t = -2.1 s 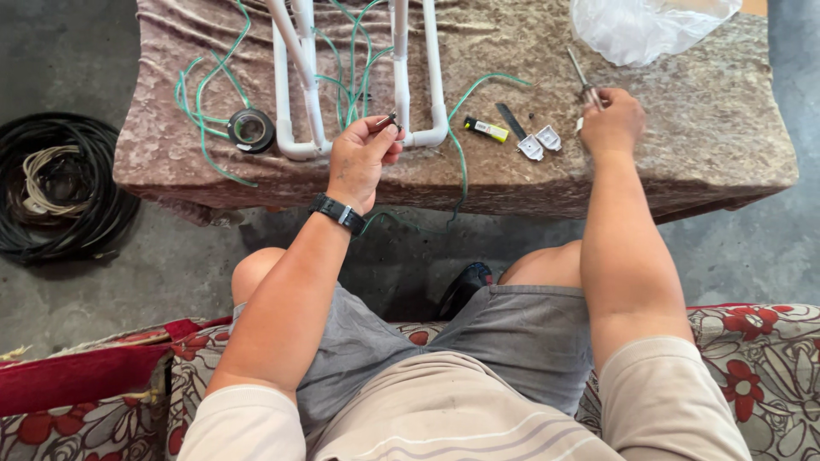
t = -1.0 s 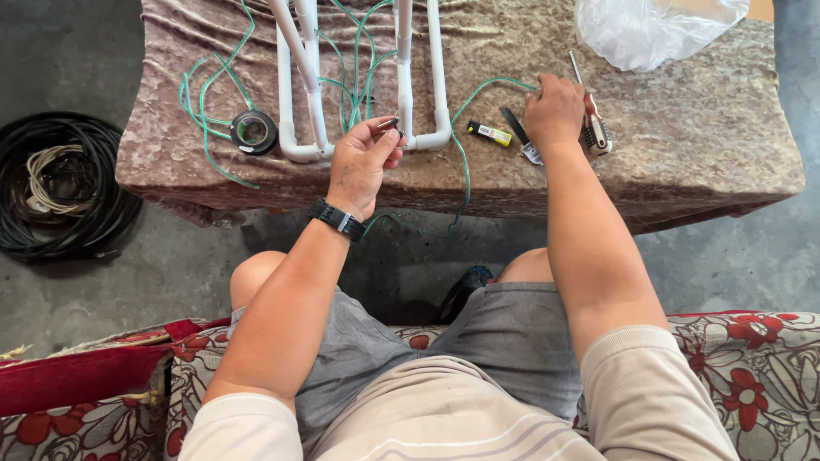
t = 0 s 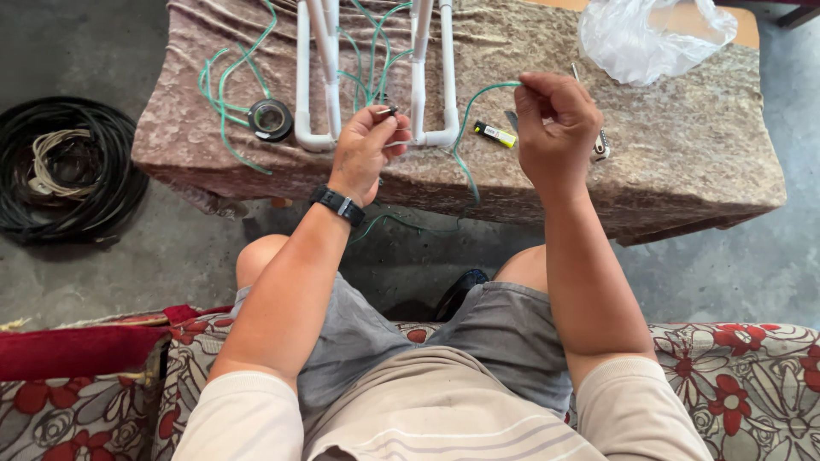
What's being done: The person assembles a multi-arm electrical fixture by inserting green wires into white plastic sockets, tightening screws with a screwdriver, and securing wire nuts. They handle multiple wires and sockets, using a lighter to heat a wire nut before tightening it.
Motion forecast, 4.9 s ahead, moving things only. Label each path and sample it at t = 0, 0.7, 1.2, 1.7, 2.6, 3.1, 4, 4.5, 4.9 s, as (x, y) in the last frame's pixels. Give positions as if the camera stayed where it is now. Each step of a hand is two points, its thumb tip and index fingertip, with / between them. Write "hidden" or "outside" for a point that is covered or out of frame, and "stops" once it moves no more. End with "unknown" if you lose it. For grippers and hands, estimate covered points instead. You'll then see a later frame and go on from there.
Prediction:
small black plug insert with metal prongs: (387, 113) (399, 124) (392, 116) (406, 118) hidden hidden (430, 146) (427, 138) (424, 132)
green wire: (466, 177) (390, 210) (401, 199) (446, 198) (480, 210) (476, 217) (451, 202) (443, 200) (436, 200)
left hand: (390, 120)/(393, 116) (399, 128)/(404, 121) (392, 124)/(390, 117) (398, 123)/(404, 118) (423, 157)/(428, 154) (440, 178)/(437, 158) (435, 162)/(429, 160) (429, 151)/(425, 134) (415, 132)/(423, 129)
right hand: (521, 88)/(524, 79) (434, 141)/(434, 130) (427, 130)/(443, 103) (427, 136)/(441, 104) (438, 152)/(441, 130) (444, 152)/(447, 133) (440, 159)/(440, 157) (442, 142)/(441, 143) (438, 141)/(438, 140)

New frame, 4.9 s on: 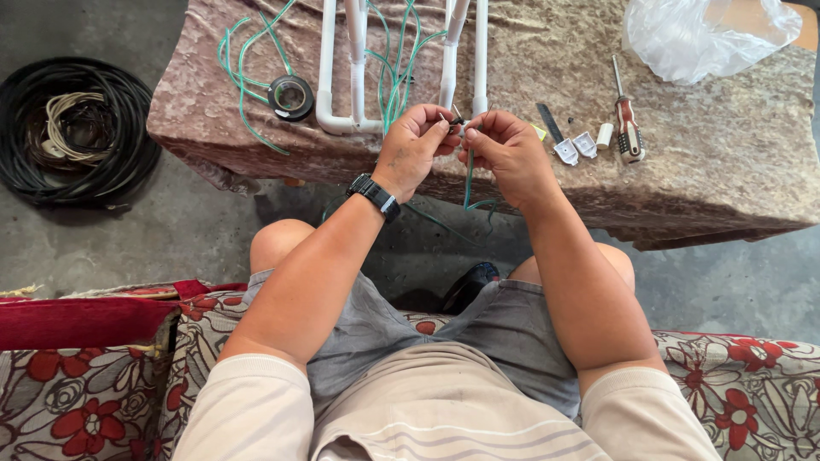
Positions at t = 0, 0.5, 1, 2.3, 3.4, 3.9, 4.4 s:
green wire: (468, 195) (468, 195) (483, 197) (488, 196) (455, 193) (450, 184) (428, 203)
right hand: (470, 132)/(470, 130) (464, 135)/(462, 131) (466, 133)/(462, 132) (467, 130)/(466, 129) (463, 133)/(468, 131) (452, 143)/(451, 134) (492, 117)/(495, 96)

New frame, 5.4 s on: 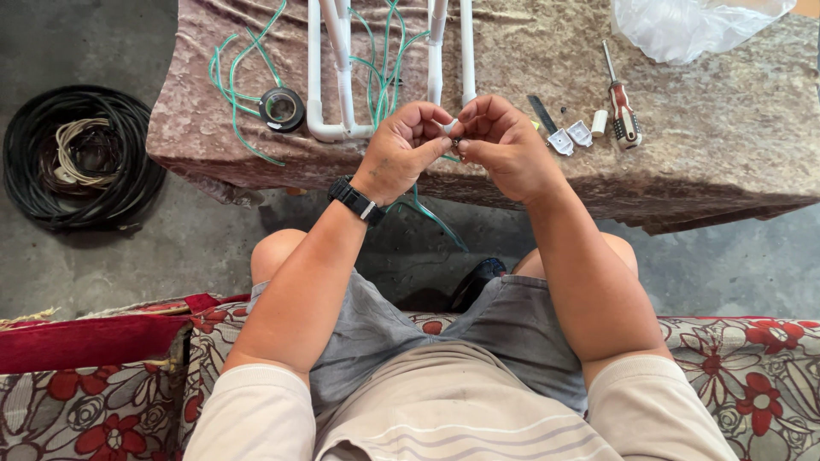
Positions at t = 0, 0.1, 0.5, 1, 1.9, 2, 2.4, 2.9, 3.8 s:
small black plug insert with metal prongs: (455, 141) (455, 143) (454, 148) (451, 146) (458, 145) (458, 149) (458, 162) (465, 162) (467, 153)
left hand: (447, 140)/(449, 121) (447, 142)/(448, 123) (449, 140)/(448, 132) (449, 138)/(446, 129) (448, 159)/(444, 140) (452, 160)/(448, 146) (444, 164)/(442, 153) (448, 169)/(446, 155) (457, 155)/(454, 148)
right hand: (463, 144)/(466, 120) (461, 149)/(465, 121) (462, 145)/(456, 126) (459, 146)/(455, 138) (458, 141)/(471, 122) (458, 143)/(471, 122) (461, 149)/(469, 128) (463, 147)/(471, 130) (470, 137)/(478, 127)

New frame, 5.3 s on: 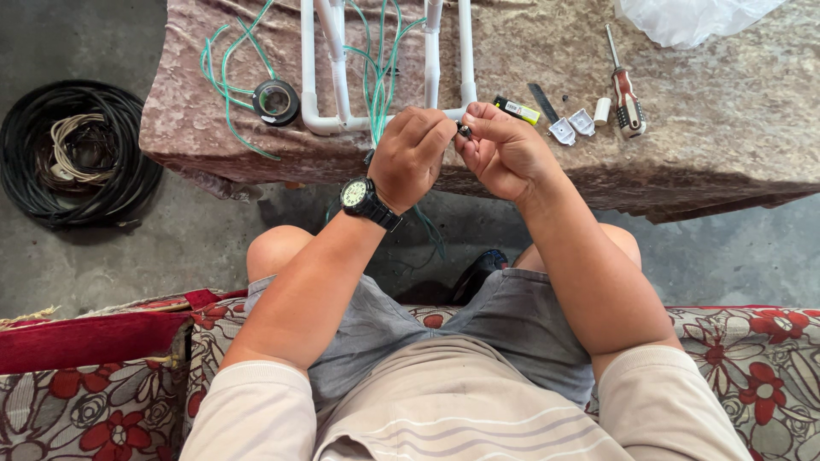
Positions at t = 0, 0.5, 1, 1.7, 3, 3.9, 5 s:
small black plug insert with metal prongs: (464, 131) (458, 140) (453, 146) (451, 144) (437, 135) (448, 129) (445, 131)
left hand: (444, 138)/(452, 124) (445, 132)/(443, 129) (447, 137)/(448, 144) (443, 136)/(443, 134) (434, 124)/(433, 126) (430, 127)/(426, 120) (435, 143)/(435, 137)
right hand: (470, 116)/(472, 111) (464, 126)/(468, 111) (463, 140)/(466, 111) (456, 123)/(447, 133) (449, 136)/(447, 126) (452, 137)/(459, 116) (450, 138)/(451, 123)

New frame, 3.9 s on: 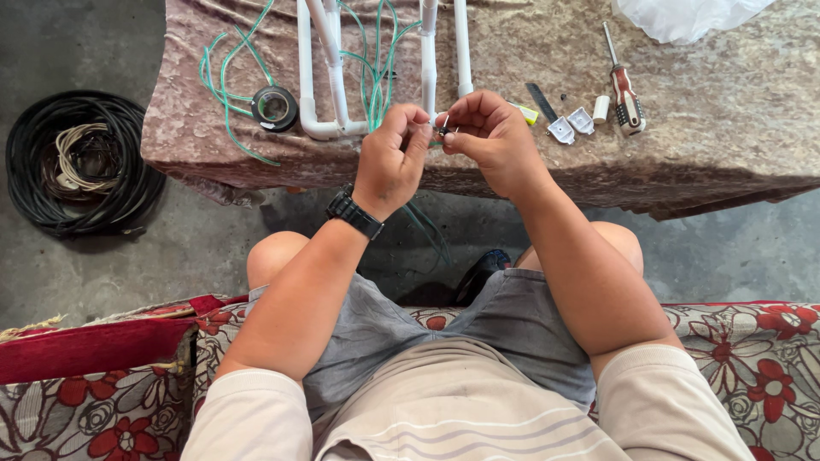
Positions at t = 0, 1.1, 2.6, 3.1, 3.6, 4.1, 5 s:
left hand: (426, 127)/(423, 120) (432, 143)/(432, 137) (437, 140)/(432, 134) (434, 151)/(432, 150) (436, 138)/(426, 134) (435, 138)/(431, 133) (430, 148)/(431, 118)
right hand: (448, 137)/(455, 115) (446, 137)/(448, 122) (449, 135)/(449, 128) (448, 148)/(447, 140) (451, 133)/(451, 125) stops

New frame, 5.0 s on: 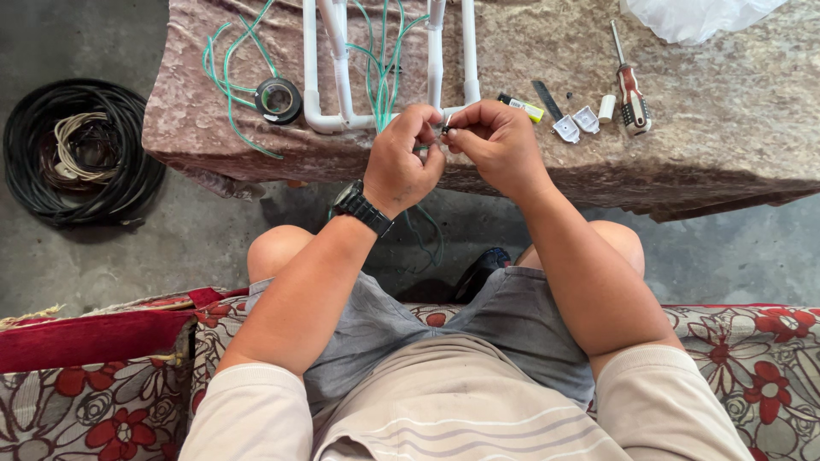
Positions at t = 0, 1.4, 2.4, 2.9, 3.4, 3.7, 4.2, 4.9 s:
small black plug insert with metal prongs: (445, 127) (441, 130) (432, 121) (431, 121) (439, 123) (439, 127) (442, 134) (432, 115)
green wire: (422, 218) (423, 217) (417, 215) (418, 214) (420, 217) (421, 219) (422, 222) (429, 202)
left hand: (434, 146)/(436, 117) (447, 144)/(454, 119) (428, 130)/(425, 112) (431, 134)/(431, 104) (439, 134)/(436, 114) (436, 135)/(436, 120) (440, 139)/(440, 125) (431, 120)/(432, 105)

